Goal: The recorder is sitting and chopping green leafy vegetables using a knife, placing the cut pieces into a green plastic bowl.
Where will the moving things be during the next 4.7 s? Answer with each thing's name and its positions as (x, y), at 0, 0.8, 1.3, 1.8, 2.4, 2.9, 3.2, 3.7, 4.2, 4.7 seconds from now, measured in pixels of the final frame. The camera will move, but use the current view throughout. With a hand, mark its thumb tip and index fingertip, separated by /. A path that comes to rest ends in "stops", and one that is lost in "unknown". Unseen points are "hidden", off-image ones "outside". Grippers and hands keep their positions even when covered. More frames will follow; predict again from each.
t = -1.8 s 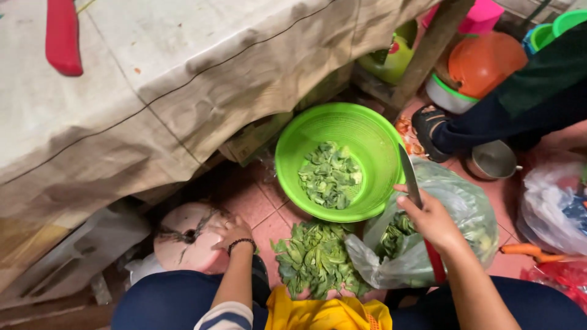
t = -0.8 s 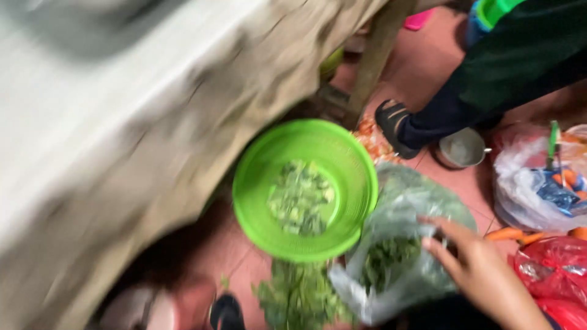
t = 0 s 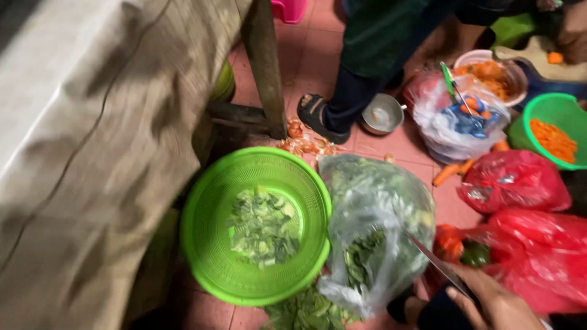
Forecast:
red-handled knife: (451, 277) (419, 269) (330, 294) (318, 299) (315, 324) (331, 316) (332, 297) (346, 302) (358, 296) (356, 301)
leafy green vegetable: hidden (326, 281) (290, 316) (294, 325) (307, 321) (319, 325) outside outside (334, 326) (334, 319)
left hand: (339, 280)/(340, 278) (315, 271)/(314, 263) (273, 309)/(275, 293) (309, 328)/(293, 303) (324, 327)/(311, 307) (331, 328)/(321, 319) outside/(336, 319) (313, 305)/(334, 305) (317, 327)/(325, 294) (334, 315)/(334, 297)
right hand: (449, 294)/(446, 262) (401, 275)/(401, 253) (309, 328)/(318, 293) (329, 305)/(315, 302) outside/(318, 309) (334, 324)/(334, 317) (339, 296)/(336, 303) (328, 311)/(326, 304) (343, 297)/(334, 296) (343, 301)/(328, 291)

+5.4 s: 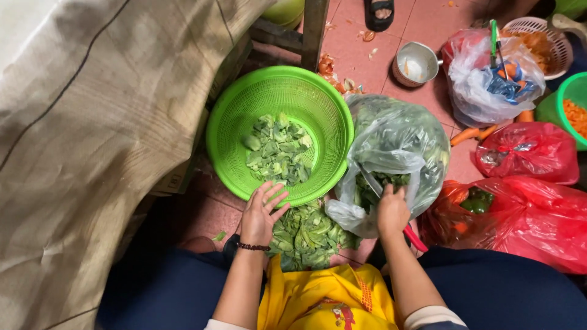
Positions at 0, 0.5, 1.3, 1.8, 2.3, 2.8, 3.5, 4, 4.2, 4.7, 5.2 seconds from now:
red-handled knife: (378, 191) (389, 190) (367, 207) (335, 217) (324, 225) (332, 220) (388, 177) (384, 194) (371, 216) (331, 213) (329, 220)
leafy green vegetable: (393, 182) (364, 195) (324, 218) (320, 229) (317, 231) (305, 236) (284, 179) hidden hidden hidden hidden
leafy green vegetable: hidden hidden hidden hidden hidden hidden hidden (360, 197) (340, 226) (323, 227) (321, 231)
left hand: (259, 189)/(269, 182) (306, 211)/(316, 213) (321, 214)/(310, 197) (326, 228)/(332, 221) (324, 233)/(331, 234) (304, 212)/(316, 226) (248, 188)/(271, 186) (284, 195)/(293, 186) (336, 232)/(345, 213) (325, 230)/(326, 223) (327, 231)/(326, 235)
right hand: (389, 194)/(387, 188) (371, 201)/(375, 194) (343, 216)/(345, 210) (344, 214)/(328, 205) (328, 225)/(321, 217) (330, 223)/(338, 220) (394, 190)/(393, 172) (374, 207)/(365, 207) (357, 215)/(355, 220) (338, 216)/(325, 205) (335, 224)/(327, 216)

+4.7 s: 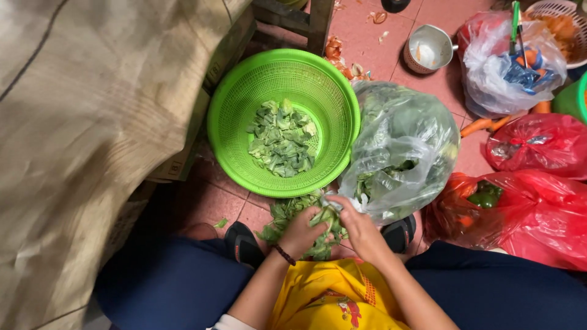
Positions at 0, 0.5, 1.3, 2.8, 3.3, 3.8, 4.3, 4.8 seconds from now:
red-handled knife: (336, 207) (333, 214) (326, 220) (381, 206) (350, 199) (360, 200) (403, 183) (399, 185)
leafy green vegetable: (327, 220) (324, 224) (325, 233) (337, 225) (326, 226) (335, 213) (316, 204) hidden
left hand: (329, 223)/(329, 216) (330, 224)/(329, 228) (330, 234)/(330, 235) (321, 212)/(330, 203) (317, 216)/(319, 206) (318, 211)/(322, 207) (314, 208)/(309, 200) (278, 195)/(274, 184)
right hand: (343, 211)/(329, 198) (339, 218)/(330, 210) (333, 221)/(333, 225) (366, 207)/(358, 195) (336, 211)/(335, 205) (343, 202)/(338, 200) (398, 184)/(409, 166) (384, 190)/(402, 187)

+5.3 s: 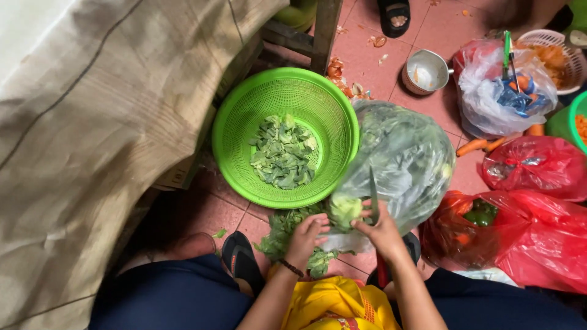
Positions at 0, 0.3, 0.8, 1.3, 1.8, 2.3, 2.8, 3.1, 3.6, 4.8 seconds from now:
red-handled knife: (375, 213) (357, 228) (327, 216) (330, 227) (345, 241) (326, 234) (323, 233) (325, 234) (322, 234) (347, 235)
leafy green vegetable: (345, 211) (335, 227) (335, 237) (335, 250) (336, 265) (318, 242) (317, 241) (319, 242) (319, 246) (327, 244)
left hand: (317, 220)/(324, 216) (320, 220)/(324, 219) (294, 215)/(297, 212) (291, 223)/(293, 221) (347, 283)/(333, 241) (326, 248)/(317, 233) (326, 243)/(320, 233) (329, 245)/(320, 238) (331, 252)/(320, 247) (314, 240)/(311, 224)
right hand: (354, 223)/(364, 205) (344, 226)/(343, 216) (336, 229)/(330, 212) (334, 240)/(339, 227) (340, 263)/(351, 251) (335, 240)/(328, 221) (330, 238)/(325, 216) (330, 240)/(326, 228) (330, 240)/(328, 241) (336, 239)/(329, 231)

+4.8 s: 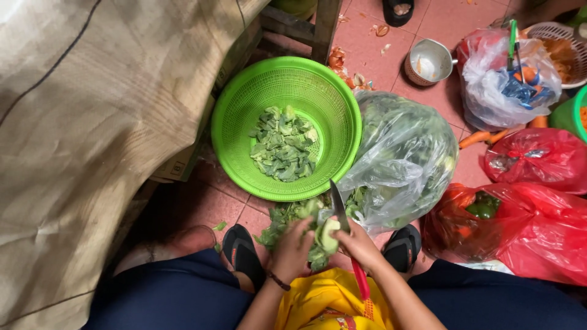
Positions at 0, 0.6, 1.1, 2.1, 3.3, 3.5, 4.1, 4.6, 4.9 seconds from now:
red-handled knife: (345, 227) (346, 228) (337, 225) (344, 227) (364, 213) (369, 210) (340, 212) (315, 222) (314, 221)
leafy green vegetable: (325, 237) (313, 237) (313, 236) (311, 232) hidden hidden hidden hidden hidden
leafy green vegetable: hidden hidden hidden hidden (359, 204) (344, 202) (306, 214) (310, 220) (310, 224)
left hand: (311, 233)/(307, 216) (299, 218)/(315, 224) (299, 220)/(317, 220) (309, 226)/(303, 216) (266, 199)/(273, 189) (285, 207)/(296, 205) (316, 220)/(306, 202) (319, 227)/(310, 215) (318, 231)/(309, 223)
right hand: (333, 232)/(326, 223) (330, 232)/(322, 223) (324, 237)/(320, 225) (330, 229)/(329, 229) (351, 214)/(364, 210) (354, 202)/(357, 209) (347, 218)/(336, 219) (325, 227)/(321, 203) (324, 227)/(319, 208)

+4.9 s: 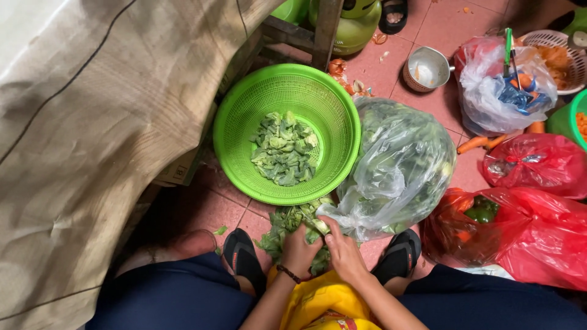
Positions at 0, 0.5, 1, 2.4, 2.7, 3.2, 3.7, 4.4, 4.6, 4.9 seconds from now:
red-handled knife: (317, 227) (320, 228) (335, 221) (351, 222) (352, 224) (364, 219) (355, 220) (338, 213) (330, 211) (325, 211)
green plastic colander: (286, 134) (286, 134) (286, 134) (286, 134) (286, 134) (286, 134) (286, 134) (282, 154) stops
leafy green vegetable: (314, 231) (312, 234) (333, 247) (329, 233) (334, 237) (366, 227) (316, 223) hidden hidden hidden
left hand: (322, 238)/(313, 230) (322, 241)/(315, 232) (343, 259)/(337, 246) (319, 234)/(319, 224) (319, 240)/(324, 232) (323, 254)/(320, 231) (305, 212)/(325, 217) (231, 164)/(235, 160) (244, 167)/(244, 167) (260, 163)/(253, 161)
right hand: (327, 234)/(323, 215) (325, 230)/(324, 226) (340, 219)/(342, 222) (349, 225)/(334, 216) (348, 222)/(333, 218) (371, 212)/(351, 210) (343, 216)/(336, 203) (335, 224)/(331, 213) (325, 221)/(324, 207) (323, 222)/(321, 209)

